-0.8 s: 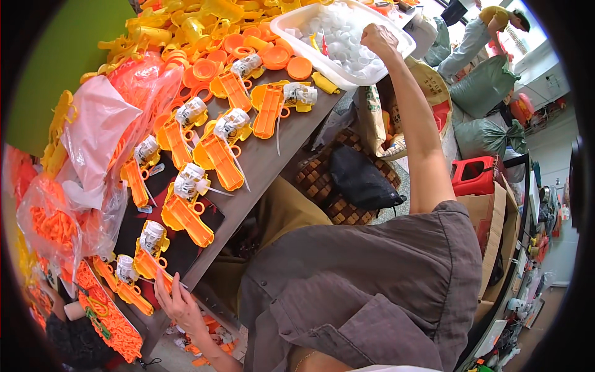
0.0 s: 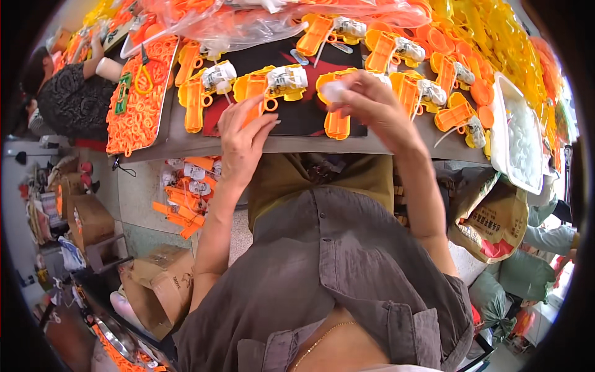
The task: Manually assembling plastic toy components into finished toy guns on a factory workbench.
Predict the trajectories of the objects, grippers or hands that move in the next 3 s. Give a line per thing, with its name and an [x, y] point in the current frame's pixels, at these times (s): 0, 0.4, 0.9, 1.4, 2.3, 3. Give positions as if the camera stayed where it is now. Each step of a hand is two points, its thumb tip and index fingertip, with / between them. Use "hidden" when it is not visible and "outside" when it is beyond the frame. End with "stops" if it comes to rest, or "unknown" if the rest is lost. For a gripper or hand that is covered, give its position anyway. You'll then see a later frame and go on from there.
small translucent white plastic cap: [333, 91] [298, 85] [291, 92] [281, 108] stops
left hand: [272, 125]/[271, 116] [283, 94]/[279, 88] [285, 96]/[282, 90] [286, 119]/[282, 98] [270, 90]/[269, 84] [280, 91]/[275, 70]
right hand: [349, 89]/[334, 79] [315, 80]/[297, 73] [308, 85]/[292, 79] [290, 113]/[294, 106] [301, 89]/[295, 61] [280, 83]/[287, 68]

